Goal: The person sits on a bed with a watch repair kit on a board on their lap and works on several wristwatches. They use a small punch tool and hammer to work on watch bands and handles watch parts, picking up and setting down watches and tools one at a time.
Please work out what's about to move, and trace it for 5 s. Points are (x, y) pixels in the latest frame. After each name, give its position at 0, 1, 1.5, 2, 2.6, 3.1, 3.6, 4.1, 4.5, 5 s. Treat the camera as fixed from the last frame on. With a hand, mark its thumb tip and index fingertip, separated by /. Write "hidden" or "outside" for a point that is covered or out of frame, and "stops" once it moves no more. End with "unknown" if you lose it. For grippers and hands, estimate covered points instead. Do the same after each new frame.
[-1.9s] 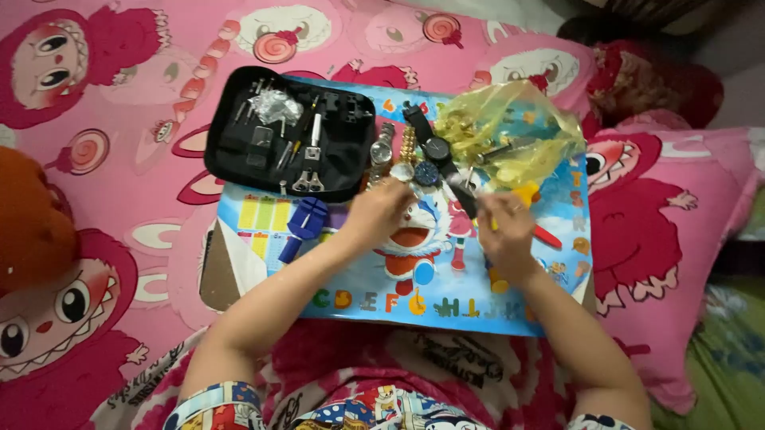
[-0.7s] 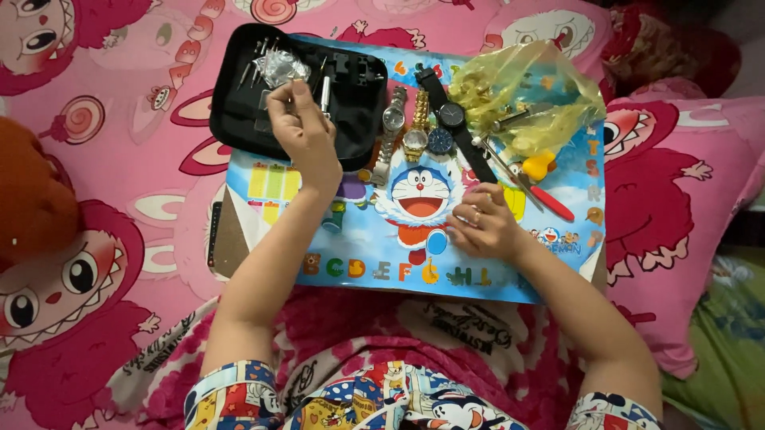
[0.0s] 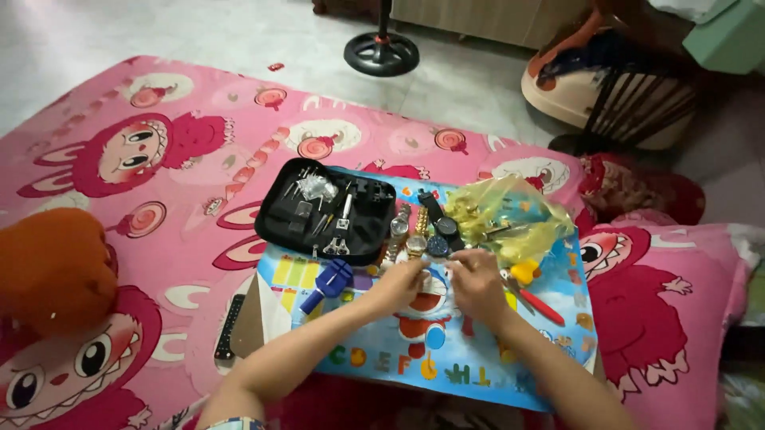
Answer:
small pink-handled screwdriver: hidden hidden hidden hidden hidden hidden hidden hidden (466, 278) (453, 262)

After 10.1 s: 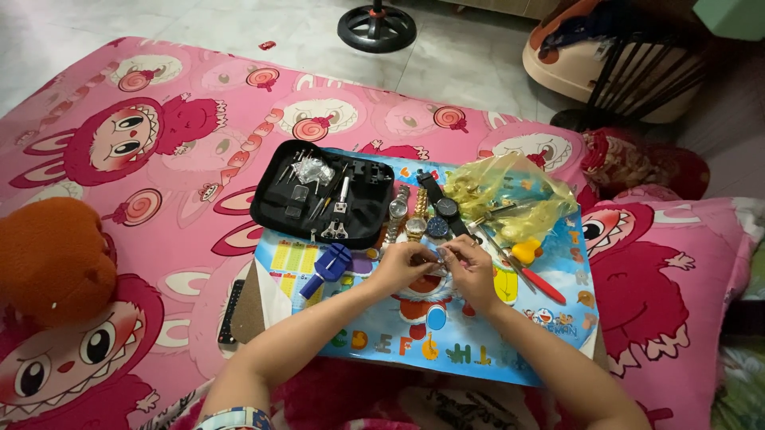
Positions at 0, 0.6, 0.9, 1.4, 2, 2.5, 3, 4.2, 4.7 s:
thin metal tweezers: (494, 244) (494, 244) (494, 244) (494, 244) (494, 244) (494, 244) (480, 237) (476, 268) (465, 268)
right hand: (443, 251)/(438, 247) (441, 248)/(437, 244) (441, 251)/(439, 246) (441, 252)/(439, 246) (440, 254)/(439, 251) (437, 258)/(436, 255) (469, 242)/(474, 235) (475, 268)/(471, 261) (470, 270)/(464, 264)

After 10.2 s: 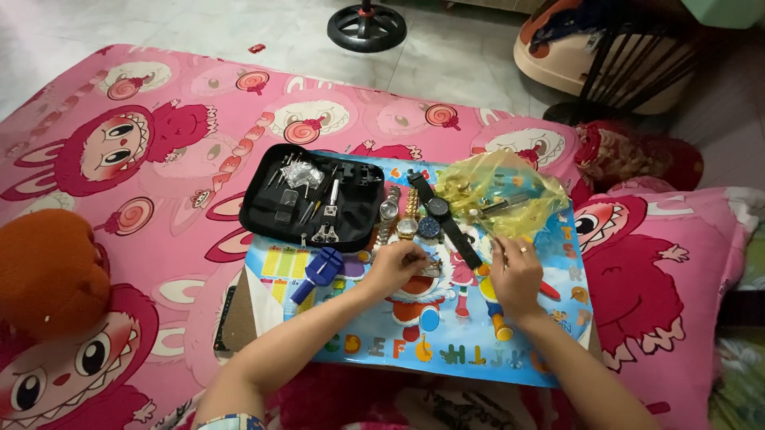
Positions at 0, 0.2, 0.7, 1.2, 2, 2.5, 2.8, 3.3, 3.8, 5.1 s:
right hand: (494, 241)/(494, 238) (495, 247)/(495, 241) (434, 261)/(433, 246) (431, 260)/(426, 252) (442, 254)/(438, 248) (448, 253)/(443, 247) (446, 254)/(442, 248) (446, 254)/(441, 248) (444, 255)/(439, 249) (455, 252)/(447, 254)

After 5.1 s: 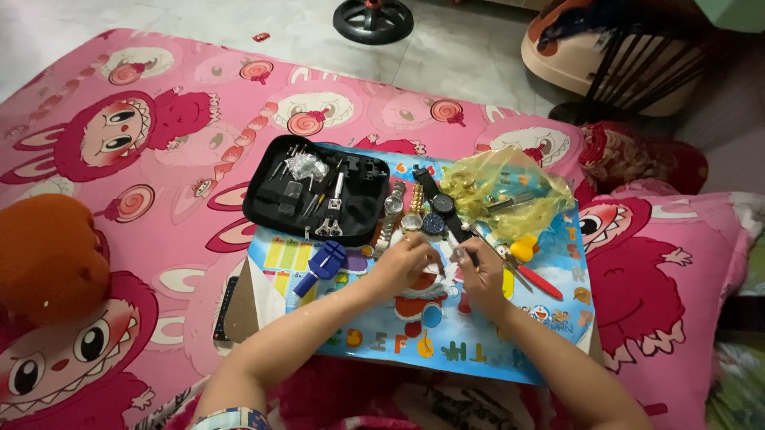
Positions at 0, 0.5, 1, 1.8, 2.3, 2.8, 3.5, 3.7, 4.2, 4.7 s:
small pink-handled screwdriver: (467, 257) (457, 264) hidden hidden (462, 275) stops
left hand: (430, 259)/(434, 260) (414, 236)/(416, 234) (418, 238)/(418, 236) (419, 239)/(418, 236) (432, 265)/(430, 260) (434, 278)/(429, 275) stops
right hand: (461, 250)/(452, 252) (449, 256)/(444, 265) (435, 271)/(441, 276) (423, 284)/(429, 287) (445, 269)/(444, 270) (449, 263)/(439, 265) stops

